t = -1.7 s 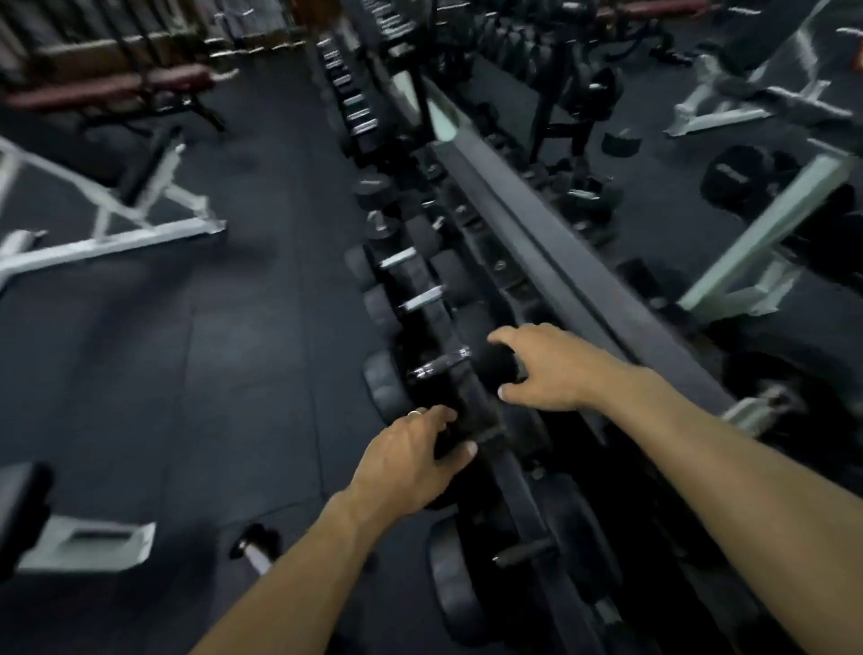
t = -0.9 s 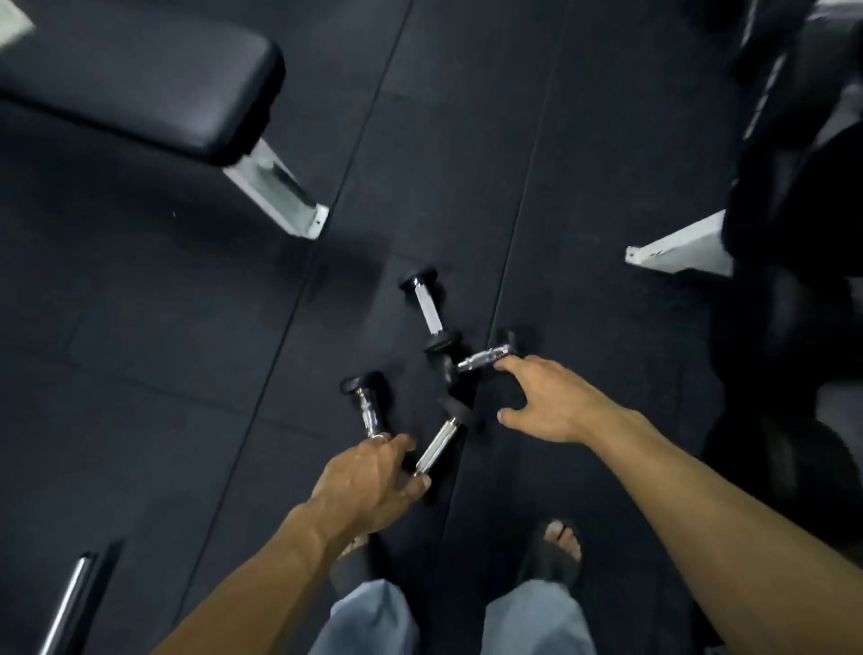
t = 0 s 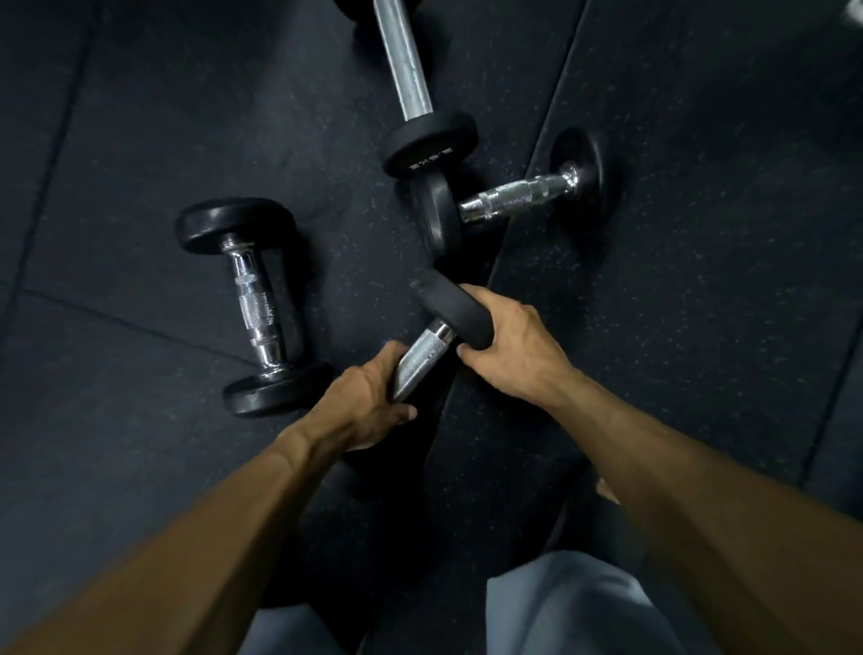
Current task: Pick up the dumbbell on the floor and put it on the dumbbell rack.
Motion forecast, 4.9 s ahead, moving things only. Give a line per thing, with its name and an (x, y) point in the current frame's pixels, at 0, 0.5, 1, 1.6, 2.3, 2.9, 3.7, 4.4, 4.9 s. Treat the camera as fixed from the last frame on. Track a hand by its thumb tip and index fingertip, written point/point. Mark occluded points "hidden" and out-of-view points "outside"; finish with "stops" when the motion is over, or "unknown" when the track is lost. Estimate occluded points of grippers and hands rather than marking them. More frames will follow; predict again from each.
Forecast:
black dumbbell with straight chrome handle: (419, 362) (482, 345) hidden hidden hidden hidden hidden hidden hidden
left hand: (413, 411)/(410, 359) (475, 415)/(482, 338) unknown
right hand: (461, 348)/(450, 290) (580, 314)/(536, 235) unknown

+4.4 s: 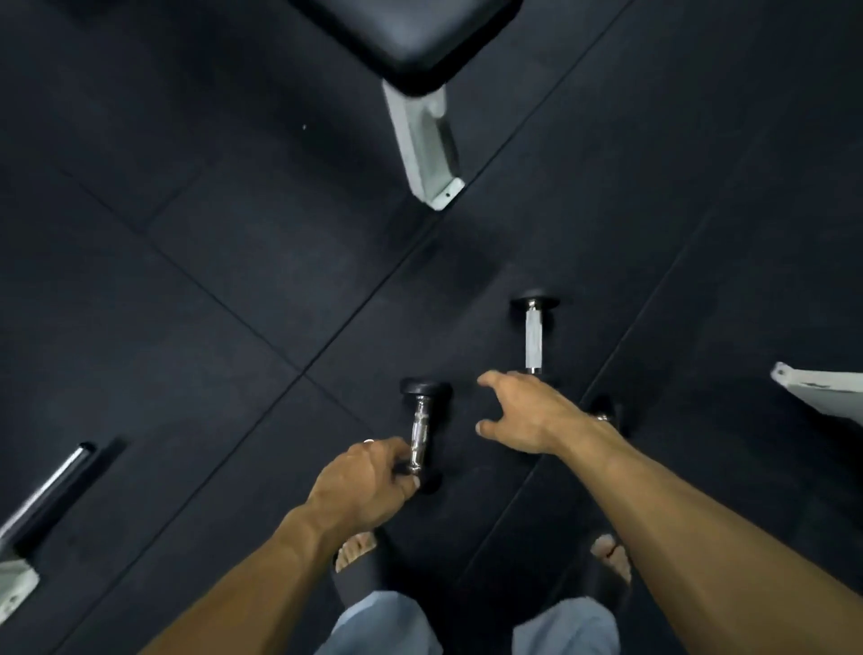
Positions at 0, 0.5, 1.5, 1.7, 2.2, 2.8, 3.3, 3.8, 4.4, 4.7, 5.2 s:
small black dumbbell with contoured chrome handle: (419, 432) (421, 431) (564, 313) outside hidden hidden hidden hidden hidden hidden hidden
left hand: (416, 473)/(414, 457) (430, 442)/(417, 424) (594, 351)/(588, 311) outside unknown
right hand: (476, 424)/(479, 373) (425, 410)/(419, 380) (617, 257)/(608, 203) outside unknown

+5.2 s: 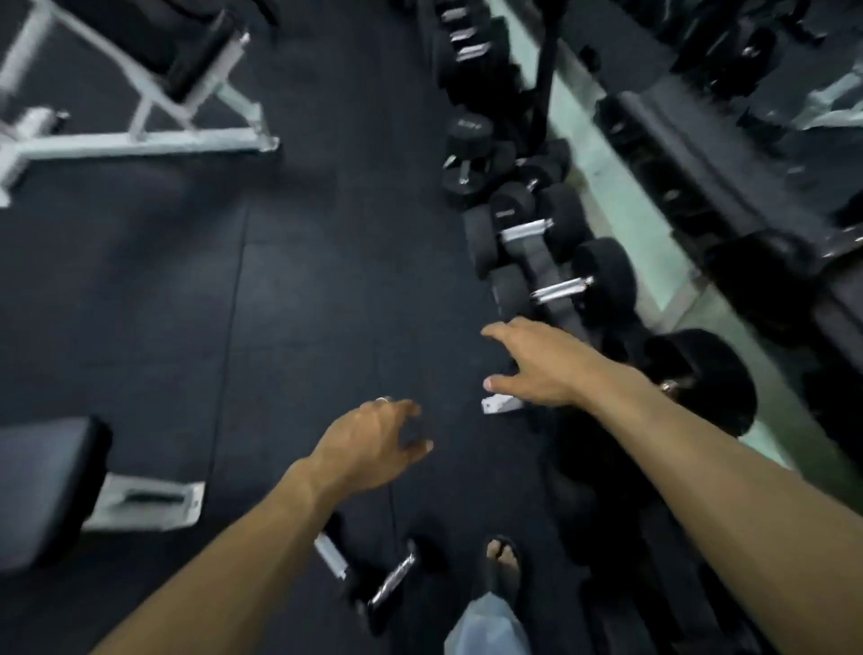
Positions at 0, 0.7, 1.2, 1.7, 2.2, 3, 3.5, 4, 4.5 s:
small black dumbbell with contoured chrome handle: (392, 581) (392, 581) (397, 572) (399, 569) (347, 496) (559, 215) (743, 122) (764, 123) (769, 128)
left hand: (433, 435)/(420, 401) (401, 592)/(392, 571) (400, 582)/(393, 573) (407, 580)/(400, 569) (366, 504)/(356, 487) (564, 245)/(547, 235) (731, 161)/(715, 157) (761, 151)/(740, 153) (762, 154)/(744, 157)
right hand: (480, 382)/(483, 326) (414, 557)/(421, 518) (407, 563)/(409, 531) (415, 546)/(408, 522) (378, 459)/(362, 426) (589, 191)/(580, 144) (768, 117)/(761, 82) (791, 122)/(786, 95) (796, 133)/(797, 105)

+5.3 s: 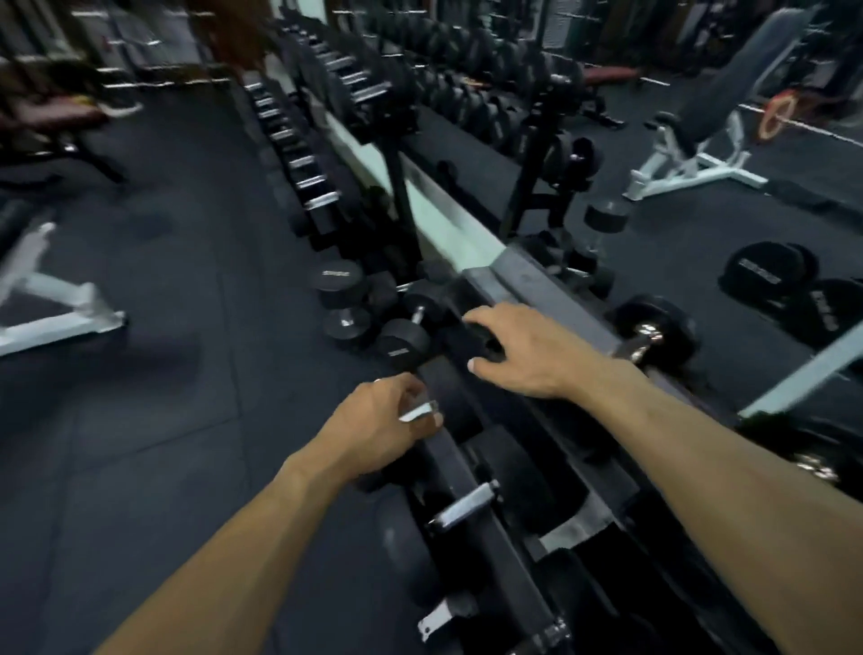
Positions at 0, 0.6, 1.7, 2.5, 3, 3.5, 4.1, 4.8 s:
thin-plated black dumbbell with straight chrome handle: outside outside outside outside (29, 627) (283, 342) (509, 267) (508, 262)
left hand: (443, 414)/(425, 392) outside outside outside (63, 650)/(71, 558) (281, 365)/(302, 320) (508, 280)/(521, 255) (504, 291)/(476, 255)
right hand: (465, 362)/(463, 316) outside outside outside (67, 535)/(53, 521) (314, 299)/(306, 285) (541, 236)/(535, 228) (549, 237)/(549, 235)

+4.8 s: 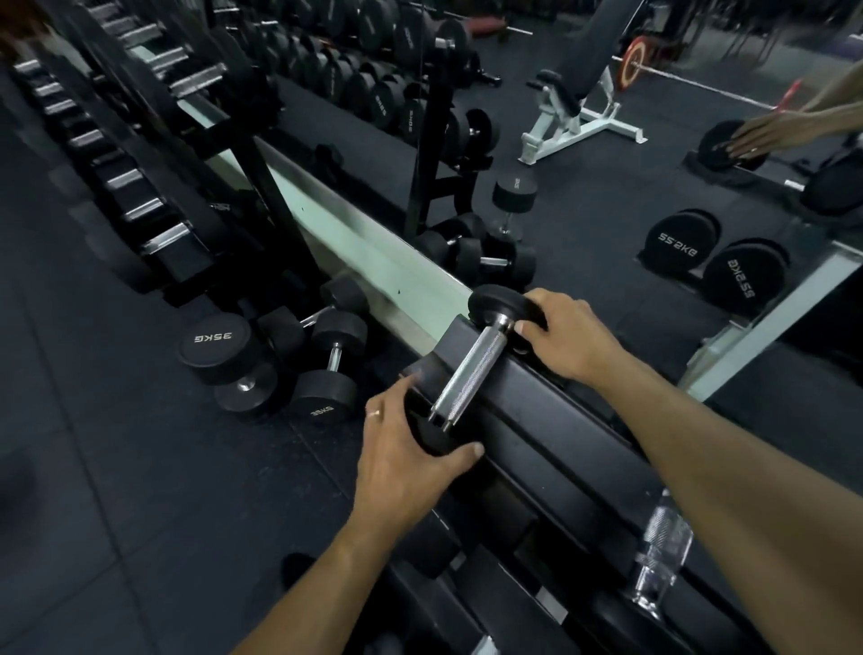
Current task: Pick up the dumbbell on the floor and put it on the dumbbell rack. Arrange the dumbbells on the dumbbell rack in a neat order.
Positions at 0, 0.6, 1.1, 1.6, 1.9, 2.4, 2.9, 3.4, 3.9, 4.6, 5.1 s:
left hand: (483, 445)/(420, 376) (473, 448)/(409, 376) (508, 481)/(420, 409) outside/(577, 569) outside/(569, 544) outside/(578, 538) outside/(573, 541) outside outside outside unknown
right hand: (517, 321)/(515, 316) (536, 334)/(533, 326) (566, 394)/(572, 344) (745, 507)/(755, 448) (714, 463)/(711, 428) (730, 479)/(731, 452) (737, 504)/(739, 443) outside outside outside outside

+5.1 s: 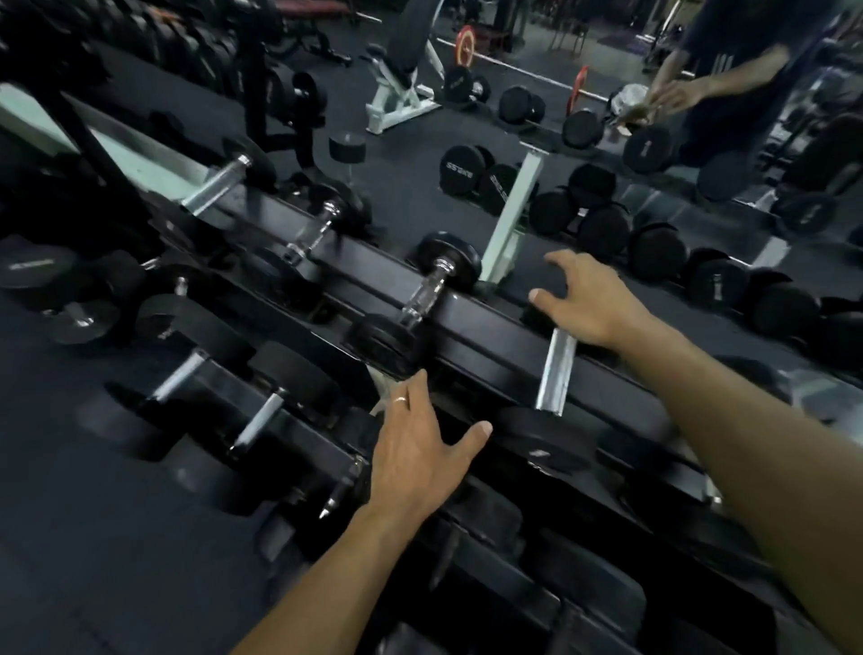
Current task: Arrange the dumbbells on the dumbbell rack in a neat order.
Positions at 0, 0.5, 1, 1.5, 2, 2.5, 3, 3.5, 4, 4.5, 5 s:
black dumbbell with straight chrome handle: (712, 473) (712, 473) (712, 473) (712, 473) (712, 473) (721, 456) (727, 459) (735, 459) stops
left hand: (491, 417)/(424, 357) (610, 440)/(498, 386) (595, 445)/(509, 371) (591, 447)/(506, 370) (678, 452)/(601, 400) (839, 560)/(671, 477) (807, 562)/(670, 464) (827, 575)/(689, 477) outside outside outside
right hand: (531, 291)/(548, 254) (574, 316)/(576, 283) (590, 317)/(591, 296) (587, 316)/(596, 297) (721, 358)/(724, 317) (753, 400)/(750, 373) (777, 409)/(779, 382) (785, 420)/(790, 377) outside outside outside

